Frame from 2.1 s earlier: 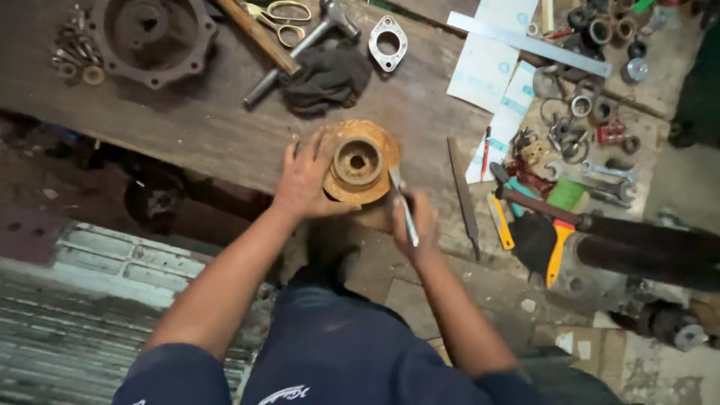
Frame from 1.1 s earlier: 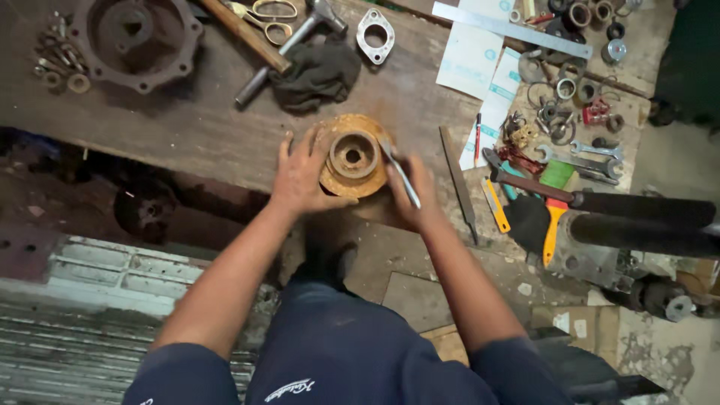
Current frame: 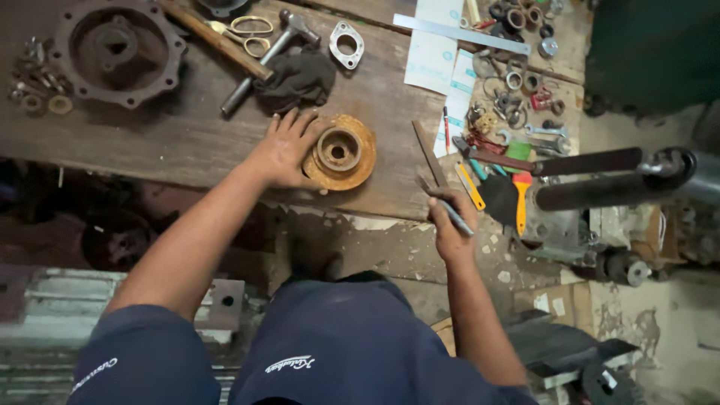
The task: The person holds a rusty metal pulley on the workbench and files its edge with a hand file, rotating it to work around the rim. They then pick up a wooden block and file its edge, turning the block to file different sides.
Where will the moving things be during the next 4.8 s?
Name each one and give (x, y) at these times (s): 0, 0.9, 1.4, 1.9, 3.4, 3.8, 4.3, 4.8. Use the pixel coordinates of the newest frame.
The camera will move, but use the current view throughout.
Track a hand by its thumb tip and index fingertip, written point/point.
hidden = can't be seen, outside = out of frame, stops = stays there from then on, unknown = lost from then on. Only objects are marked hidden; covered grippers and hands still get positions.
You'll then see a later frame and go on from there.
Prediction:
rusty round metal pulley: (340, 152) (345, 143) (337, 132) (326, 128) (306, 119) (303, 114) (300, 110) (294, 105)
flat-tipped steel hand file (chisel-like): (446, 206) (402, 112) (398, 100) (391, 106) (373, 102) (376, 108) (368, 106) (365, 99)
left hand: (320, 191)/(329, 118) (344, 188)/(322, 115) (337, 176)/(314, 106) (327, 173)/(305, 105) (305, 165)/(285, 95) (303, 159)/(282, 90) (299, 155)/(277, 84) (306, 149)/(265, 82)
right hand: (432, 202)/(433, 195) (390, 110)/(403, 110) (385, 109)/(395, 112) (379, 114)/(385, 111) (361, 109)/(368, 112) (359, 114)/(364, 115) (355, 109)/(360, 111) (351, 101)/(355, 106)

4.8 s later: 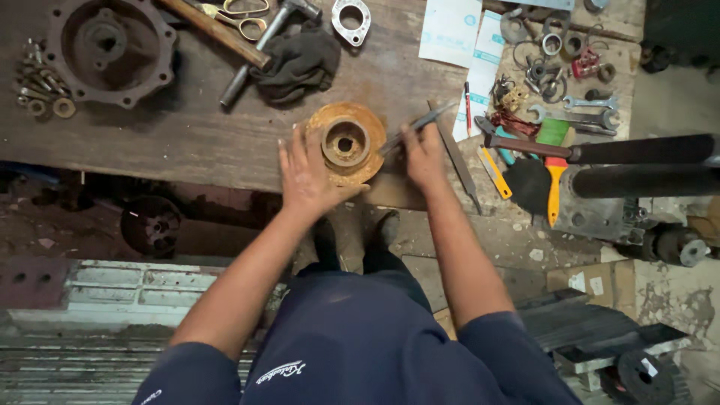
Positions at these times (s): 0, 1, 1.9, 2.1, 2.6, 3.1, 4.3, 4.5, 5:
rusty round metal pulley: (345, 144) (344, 147) (343, 140) (344, 137) (349, 127) (350, 129) (336, 118) (332, 116) (318, 113)
flat-tipped steel hand file (chisel-like): (419, 126) (408, 120) (415, 121) (411, 103) (410, 169) (385, 183) (381, 140) (378, 157) (373, 156)
left hand: (358, 189)/(314, 122) (341, 193)/(317, 127) (340, 188)/(317, 122) (341, 184)/(318, 117) (349, 174)/(323, 101) (356, 175)/(328, 102) (342, 165)/(311, 92) (336, 163)/(304, 92) (325, 158)/(294, 85)
right hand: (404, 130)/(407, 133) (398, 125)/(407, 104) (402, 129)/(408, 130) (396, 110)/(402, 109) (397, 167)/(400, 157) (378, 176)/(384, 157) (375, 155)/(379, 138) (369, 155)/(371, 138) (362, 150)/(360, 132)

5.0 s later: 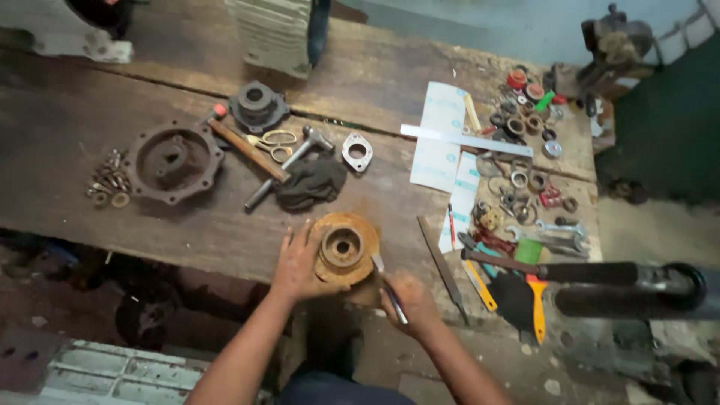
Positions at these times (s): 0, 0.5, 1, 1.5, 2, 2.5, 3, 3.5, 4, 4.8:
flat-tipped steel hand file (chisel-like): (389, 289) (385, 285) (380, 270) (380, 273) (384, 276) (386, 292) (370, 306) (374, 281) (386, 294) (380, 303)
left hand: (345, 288)/(326, 224) (338, 294)/(319, 228) (335, 295)/(316, 229) (334, 295)/(310, 229) (332, 295)/(311, 229) (331, 295)/(310, 229) (332, 290)/(309, 225) (343, 294)/(307, 225) (350, 291)/(326, 222) (344, 292)/(325, 222)
right hand: (379, 283)/(378, 266) (376, 285)/(374, 267) (377, 285)/(378, 272) (371, 282)/(373, 273) (378, 281)/(378, 267) (376, 289)/(372, 272) (364, 293)/(369, 283) (366, 289)/(370, 275) (375, 281)/(381, 265) (372, 290)/(377, 278)

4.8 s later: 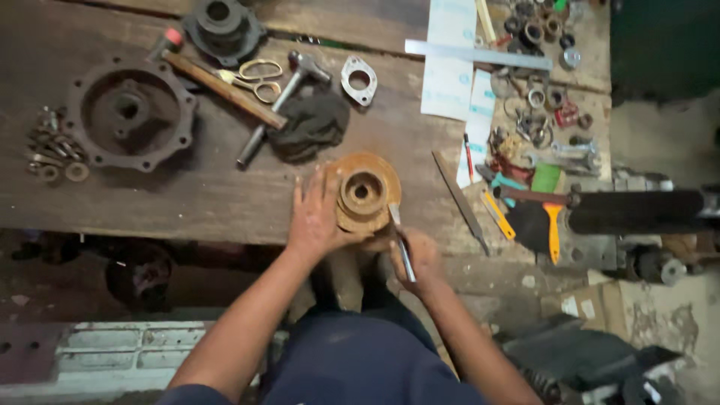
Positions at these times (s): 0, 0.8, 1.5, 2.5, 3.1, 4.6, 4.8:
rusty round metal pulley: (362, 192) (363, 180) (365, 171) (350, 178) (344, 186) (334, 186) (333, 181)
flat-tipped steel hand file (chisel-like): (402, 243) (454, 176) (437, 171) (400, 138) (397, 154) (385, 172) (390, 178)
left hand: (363, 237)/(336, 169) (365, 224)/(335, 155) (370, 214)/(339, 146) (366, 216)/(325, 157) (355, 226)/(320, 164) (348, 223)/(309, 162) (357, 214)/(305, 161)
right hand: (392, 231)/(395, 220) (431, 171)/(435, 177) (433, 165)/(436, 162) (390, 157)/(393, 154) (384, 171)/(386, 167) (369, 186)/(373, 184) (373, 186)/(375, 185)

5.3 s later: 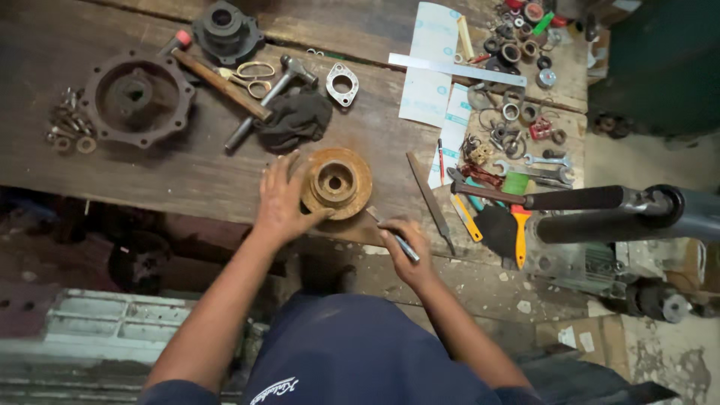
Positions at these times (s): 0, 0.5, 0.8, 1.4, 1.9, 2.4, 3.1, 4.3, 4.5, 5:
rusty round metal pulley: (335, 183) (349, 182) (350, 182) (349, 182) (351, 181) (354, 185) (350, 189) (345, 186) (338, 184) (332, 180)
flat-tipped steel hand file (chisel-like): (393, 235) (391, 232) (388, 235) (395, 239) (376, 214) (379, 217) (381, 243) (369, 221) (362, 237) (355, 224)
left hand: (327, 213)/(308, 160) (356, 201)/(346, 139) (366, 197)/(349, 147) (336, 198)/(337, 152) (355, 210)/(337, 155) (359, 211)/(341, 156) (357, 218)/(338, 162) (346, 205)/(330, 158) (345, 203)/(328, 171) (336, 200)/(322, 149)
right hand: (383, 234)/(383, 226) (379, 231)/(388, 219) (378, 232)/(386, 222) (385, 238)/(392, 228) (368, 214)/(377, 199) (372, 211)/(378, 209) (371, 232)/(377, 220) (362, 226)/(368, 214) (355, 231)/(363, 233) (344, 223)/(354, 214)

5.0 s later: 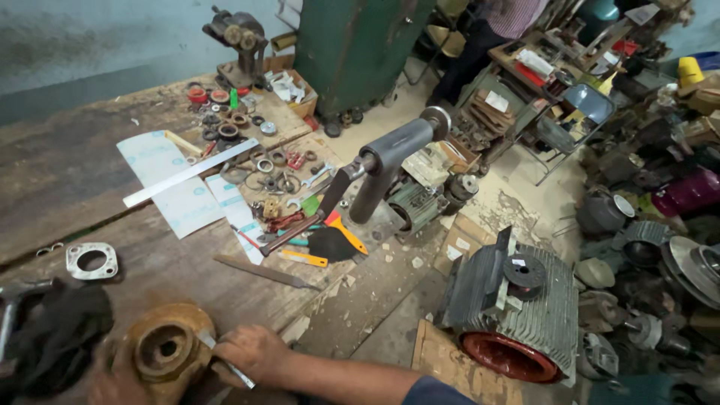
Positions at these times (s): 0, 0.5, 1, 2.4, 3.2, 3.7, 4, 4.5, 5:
rusty round metal pulley: (169, 349) (168, 340) (161, 343) (153, 366) (139, 373) (141, 375) (139, 376) (137, 378) (133, 361)
flat-tipped steel hand file (chisel-like): (226, 359) (255, 336) (273, 324) (198, 368) (151, 403) outside outside (179, 397) hidden
left hand: (191, 360)/(130, 336) (206, 366)/(165, 308) (162, 359)/(122, 341) (155, 404)/(112, 385) outside/(101, 390) outside/(100, 396) outside/(97, 394) outside/(102, 391) (165, 353)/(131, 336)
right hand: (216, 369)/(217, 353) (246, 344)/(248, 328) (264, 330)/(262, 315) (216, 372)/(192, 356) outside/(135, 394) outside/(183, 394) outside (183, 404)/(174, 388) (221, 377)/(204, 373)

